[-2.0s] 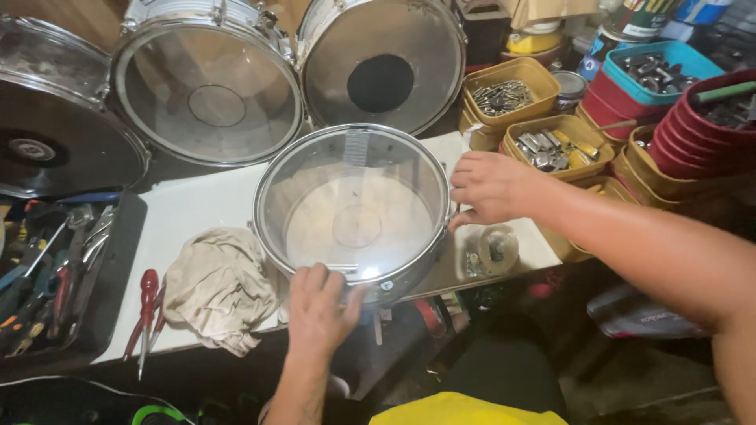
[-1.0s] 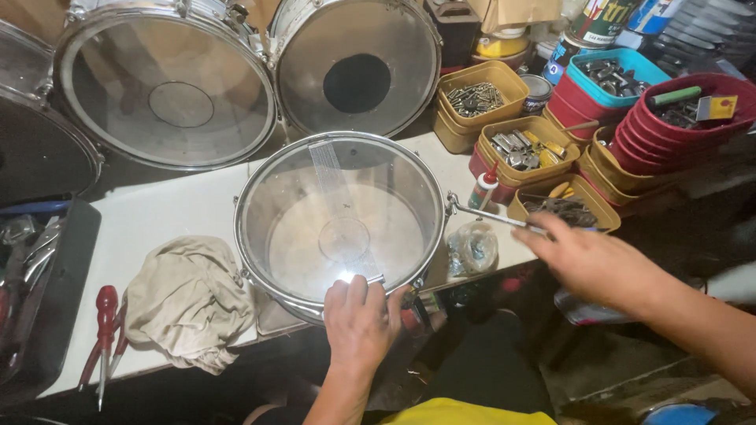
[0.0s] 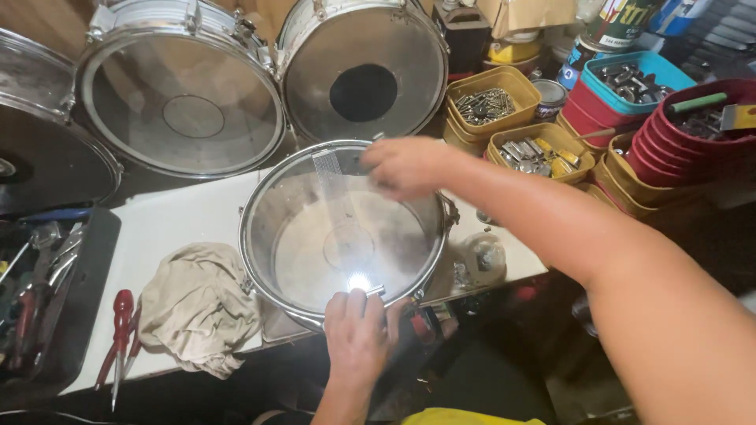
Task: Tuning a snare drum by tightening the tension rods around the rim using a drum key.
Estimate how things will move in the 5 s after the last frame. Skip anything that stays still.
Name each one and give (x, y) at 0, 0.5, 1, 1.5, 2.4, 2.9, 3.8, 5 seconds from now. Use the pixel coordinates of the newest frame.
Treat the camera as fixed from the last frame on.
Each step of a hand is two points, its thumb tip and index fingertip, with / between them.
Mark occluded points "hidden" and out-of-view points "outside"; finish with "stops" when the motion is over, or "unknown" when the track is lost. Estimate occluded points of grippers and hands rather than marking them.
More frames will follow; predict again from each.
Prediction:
long chrome drum key wrench: (484, 212) (477, 204) (473, 209) (494, 216) (492, 212) (483, 220) (470, 250) (456, 256)
left hand: (406, 296)/(374, 321) (406, 292)/(376, 318) (411, 283)/(381, 309) (348, 327)/(319, 297) (342, 236)/(346, 220) (351, 242)/(352, 221) (320, 244)/(312, 230) (318, 241)/(308, 230)
right hand: (381, 192)/(383, 186) (492, 197)/(499, 189) (482, 218)/(497, 216) (446, 204)/(458, 192) (476, 218)/(481, 206) (467, 226)/(471, 213) (459, 259)/(456, 240) (441, 261)/(441, 239)

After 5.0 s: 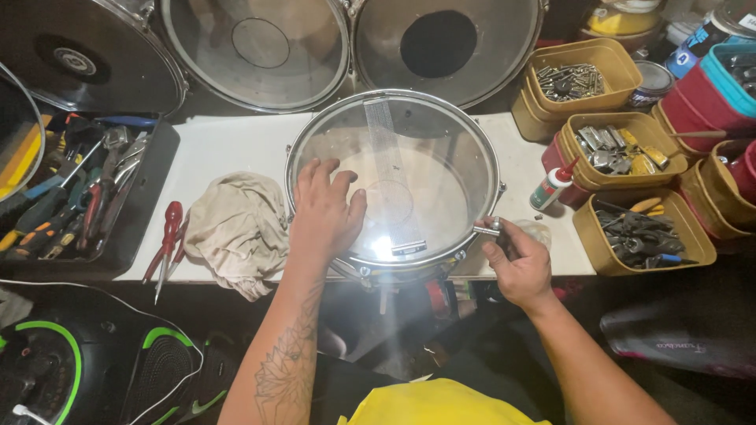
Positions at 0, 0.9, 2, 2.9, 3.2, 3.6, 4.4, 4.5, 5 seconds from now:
left hand: (361, 194)/(353, 181) (414, 270)/(410, 263) (407, 283)/(395, 307) (395, 180)/(405, 159) (394, 189)/(411, 164) (378, 176)/(382, 162) (386, 184)/(397, 163) (384, 185)/(396, 162) (405, 193)/(410, 180)

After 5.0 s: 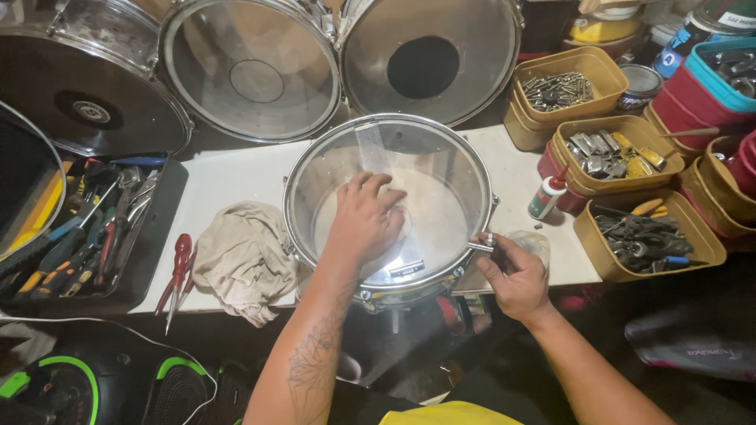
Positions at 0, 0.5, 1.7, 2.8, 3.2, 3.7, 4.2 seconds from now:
left hand: (397, 213)/(402, 200) (383, 197)/(377, 206) (366, 186)/(362, 198) stops

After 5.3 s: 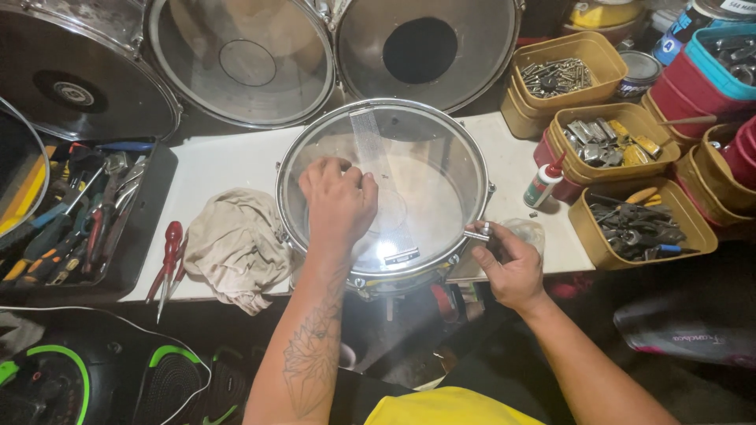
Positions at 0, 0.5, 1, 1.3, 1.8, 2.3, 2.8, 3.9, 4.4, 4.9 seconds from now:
long chrome drum key wrench: (490, 241) (490, 241) (490, 241) (488, 240) (488, 241) (493, 245) (495, 241) (550, 212) (532, 221) (547, 219)
left hand: (369, 178)/(359, 187) (378, 192)/(378, 190) (397, 200)/(390, 202) (399, 197)/(390, 201) (401, 200)/(392, 203) (402, 199)/(393, 197) (412, 192)/(418, 182) (359, 224)/(349, 201) (361, 225)/(350, 204) (347, 225)/(326, 201)
right hand: (473, 247)/(479, 221) (474, 247)/(479, 220) (473, 247)/(480, 221) (473, 245)/(481, 220) (474, 247)/(481, 220) (469, 245)/(478, 220) (468, 242)/(474, 219) (529, 203)/(544, 191) (501, 196)/(515, 188) (477, 174)/(494, 155)

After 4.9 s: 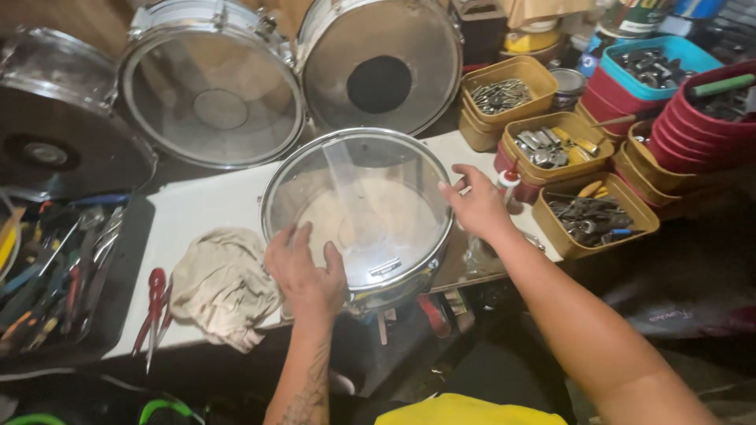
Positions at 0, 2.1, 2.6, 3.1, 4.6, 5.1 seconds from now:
snare drum with clear head and chrome rim: (358, 215) (350, 211) (349, 211) (349, 214) (342, 215) (342, 214)
left hand: (330, 246)/(308, 225) (276, 204)/(258, 193) (266, 208)/(252, 194) (240, 223)/(231, 208) (251, 231)/(249, 212) (252, 230)/(251, 220)

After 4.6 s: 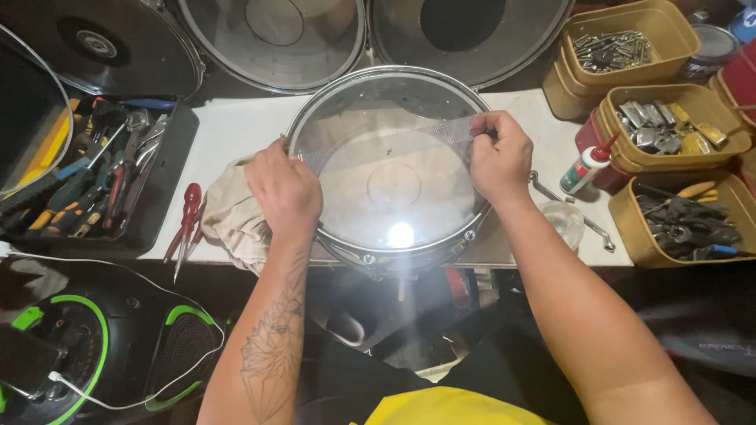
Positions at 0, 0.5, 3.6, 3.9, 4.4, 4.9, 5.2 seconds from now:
snare drum with clear head and chrome rim: (387, 165) (388, 164) (396, 163) (396, 163) (388, 167) (363, 127) (403, 109)
dark drumstick: hidden hidden (746, 53) (297, 181) (165, 280) (242, 275) (328, 279)
left hand: (286, 163)/(287, 142) (288, 163)/(288, 151) (361, 280)/(361, 261) (370, 253)/(372, 237) (229, 334)/(250, 319) (287, 320)/(296, 306) (345, 297)/(361, 290)
right hand: (490, 139)/(474, 128) (460, 127)/(469, 105) (596, 131)/(593, 142) (393, 366)/(388, 354) (391, 249)/(390, 249) (346, 32)/(356, 13) outside

